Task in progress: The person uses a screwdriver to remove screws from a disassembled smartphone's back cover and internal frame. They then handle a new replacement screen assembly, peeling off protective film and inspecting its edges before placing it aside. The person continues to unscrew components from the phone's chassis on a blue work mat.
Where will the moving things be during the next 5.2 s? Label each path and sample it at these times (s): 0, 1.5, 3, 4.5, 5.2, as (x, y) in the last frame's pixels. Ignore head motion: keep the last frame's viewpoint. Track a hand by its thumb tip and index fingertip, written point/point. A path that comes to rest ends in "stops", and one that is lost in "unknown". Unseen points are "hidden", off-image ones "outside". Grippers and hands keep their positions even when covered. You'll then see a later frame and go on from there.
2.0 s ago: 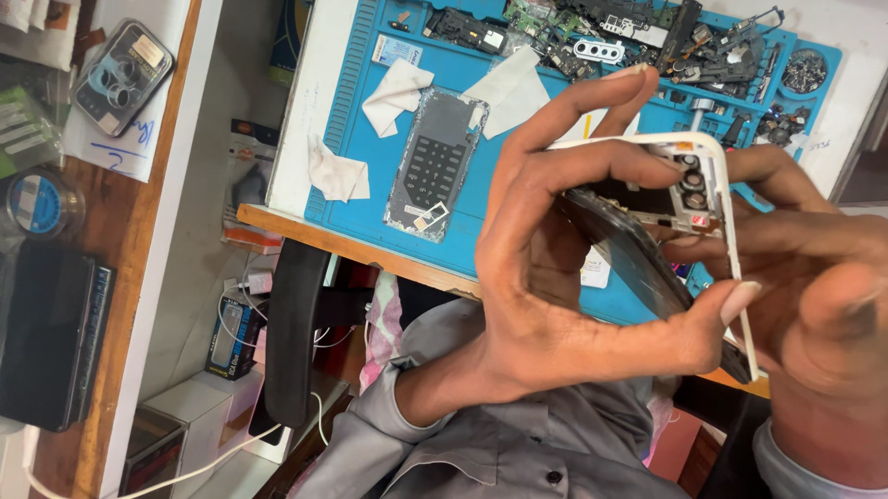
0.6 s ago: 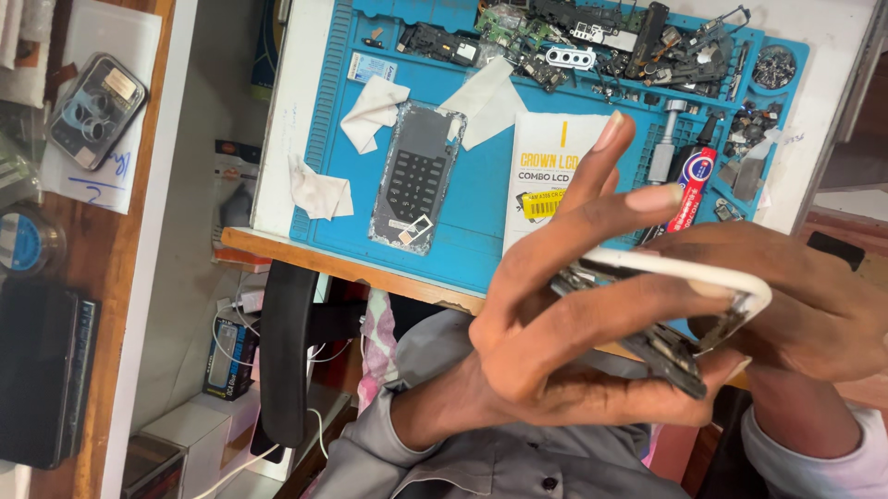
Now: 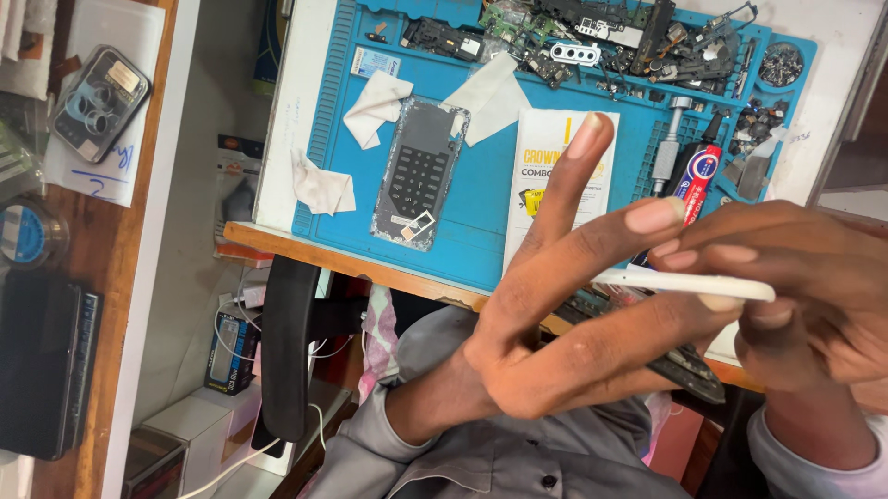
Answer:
white-framed smartphone with black replacement screen: (659, 308) (618, 337) (632, 306) (598, 279) (566, 251)
left hand: (698, 380)/(705, 300) (599, 427)/(545, 411) (657, 359)/(591, 315) (550, 227)/(560, 226) (603, 225)/(520, 182)
right hand: (768, 302)/(718, 243) (717, 387)/(687, 331) (703, 332)/(707, 284) (650, 303)/(664, 246) (632, 298)/(654, 276)

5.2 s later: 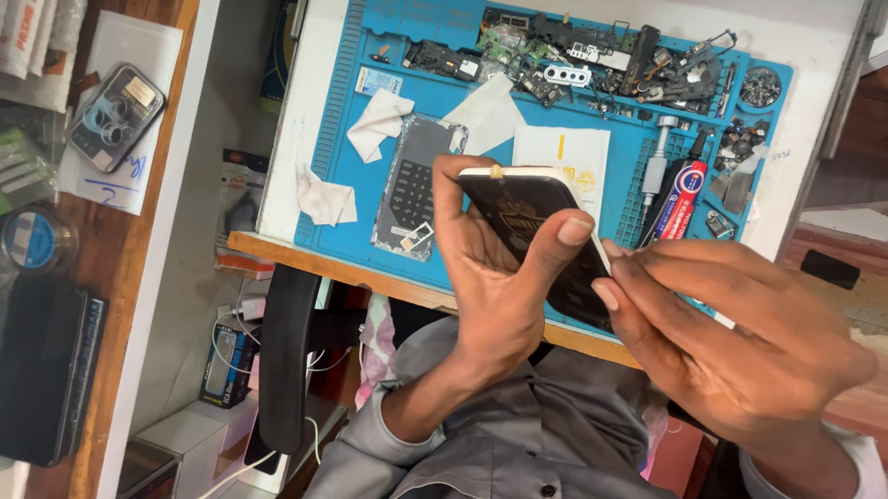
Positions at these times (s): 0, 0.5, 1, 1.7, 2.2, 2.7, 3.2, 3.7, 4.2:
white-framed smartphone with black replacement screen: (548, 243) (575, 246) (595, 254) (584, 267) (589, 257) (594, 274) (579, 246) (535, 221) (534, 224)
left hand: (580, 217)/(506, 181) (620, 226)/(551, 189) (611, 215)/(583, 195) (627, 236)/(594, 212) (637, 209)/(613, 195) (566, 150)/(572, 171) (513, 123)/(535, 149) (526, 159)/(495, 173) (453, 116)/(471, 139)
right hand: (609, 286)/(627, 264) (637, 257)/(651, 237) (650, 246)/(669, 216) (648, 253)/(658, 230) (656, 225)/(680, 204) (646, 242)/(640, 207) (644, 279)/(632, 244) (604, 272)/(619, 246) (637, 272)/(616, 241)

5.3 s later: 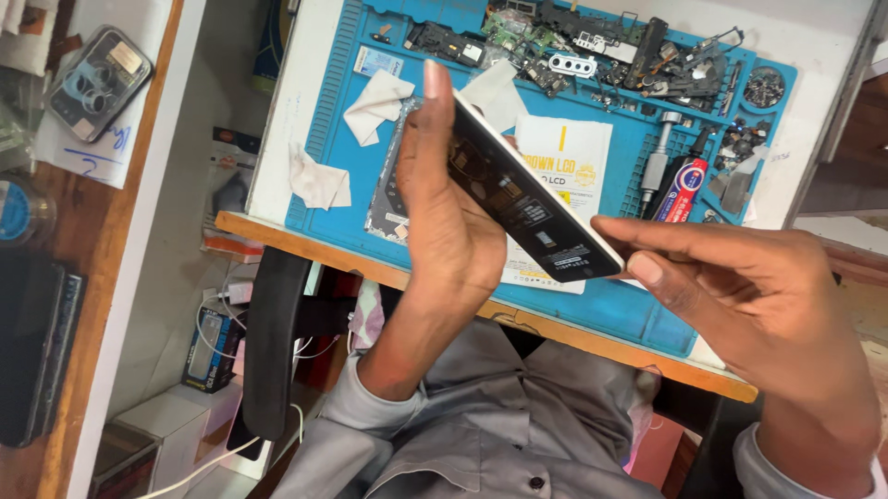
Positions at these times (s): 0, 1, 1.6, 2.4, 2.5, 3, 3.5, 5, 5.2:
white-framed smartphone with black replacement screen: (524, 197) (562, 175) (578, 214) (587, 216) (591, 222) (558, 244) (577, 226) (608, 242) (606, 245)
left hand: (421, 92)/(453, 111) (445, 180)/(482, 164) (534, 238)/(561, 204) (517, 222)/(527, 211) (540, 224)/(540, 214) (545, 267)/(486, 180) (544, 210)/(517, 195) (594, 170)/(606, 135) (609, 170)/(618, 133)
right hand: (638, 268)/(621, 224) (713, 188)/(698, 149) (597, 250)/(616, 235) (622, 270)/(640, 258) (617, 270)/(636, 257) (609, 273)/(644, 260) (570, 245)/(660, 202) (676, 240)/(569, 226) (665, 237)/(565, 239)

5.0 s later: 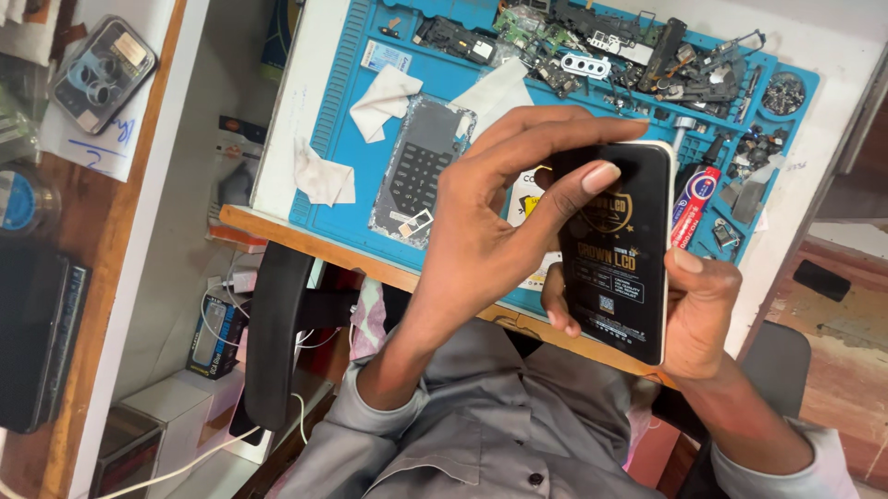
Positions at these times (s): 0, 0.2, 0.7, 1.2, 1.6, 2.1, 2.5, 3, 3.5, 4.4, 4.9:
white-framed smartphone with black replacement screen: (615, 249) (617, 253) (613, 258) (654, 235) (697, 256) (682, 258) (665, 253) (633, 260) (618, 245) (600, 215) (531, 200)
left hand: (603, 177)/(617, 141) (619, 178)/(630, 140) (626, 187)/(631, 143) (536, 132)/(549, 98) (523, 149)/(531, 133) (551, 173)/(559, 156) (545, 172)/(554, 155) (541, 168)/(547, 152) (534, 179)/(548, 160) (492, 159)/(498, 143) (408, 133)/(413, 123)
right hand: (685, 249)/(574, 229) (674, 245)/(570, 243) (668, 246)/(560, 232) (731, 205)/(573, 187) (762, 227)/(640, 216) (757, 216)/(644, 187) (774, 219)/(604, 184) (742, 234)/(571, 191) (724, 205)/(558, 170) (689, 182)/(586, 148) (573, 203)/(632, 127)

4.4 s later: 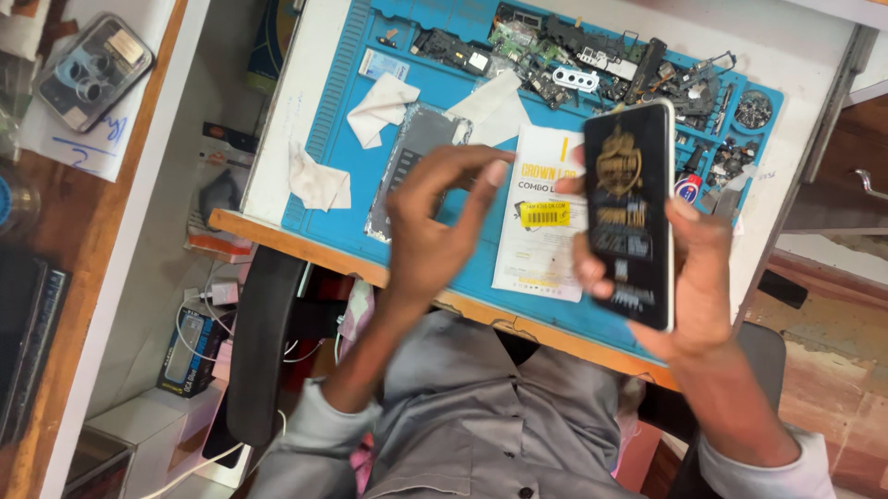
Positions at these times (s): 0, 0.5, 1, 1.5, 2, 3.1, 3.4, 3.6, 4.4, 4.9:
white-framed smartphone with black replacement screen: (630, 215) (567, 208) (536, 220) stops
silver precision screwdriver: (659, 170) (659, 170) (659, 170) (533, 102) (446, 141) (485, 123) (480, 128) (486, 127) (492, 125) (496, 126)
left hand: (499, 169)/(504, 154) (416, 142)/(420, 132) (389, 137)/(394, 129) (382, 137)/(391, 130) (368, 133)/(384, 124) (447, 202)/(446, 155) (441, 189)/(441, 177) (437, 187)/(440, 173) (437, 189)/(440, 171) (432, 177)/(439, 159)
right hand: (686, 193)/(584, 161) (569, 213)/(624, 143) (641, 191)/(682, 183) (533, 142)/(543, 92) (462, 160)/(455, 83) (489, 138)/(518, 55) (482, 142)/(515, 62) (488, 141)/(524, 59) (495, 144)/(543, 60) (499, 146)/(552, 57)

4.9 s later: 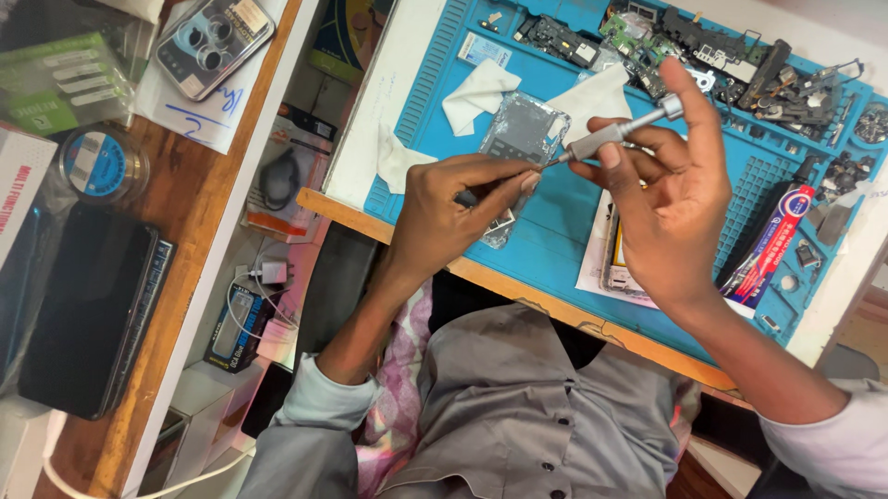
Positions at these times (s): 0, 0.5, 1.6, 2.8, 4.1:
silver precision screwdriver: (610, 134) (615, 137) (681, 133) (738, 224) (738, 235)
left hand: (528, 180)/(534, 163) (523, 182)/(522, 161) (474, 154)/(482, 135) (610, 240)/(641, 226) (613, 244)/(639, 221)
right hand: (610, 155)/(673, 69) (613, 155)/(691, 73) (689, 150)/(752, 65) (740, 233)/(831, 173) (734, 249)/(849, 211)

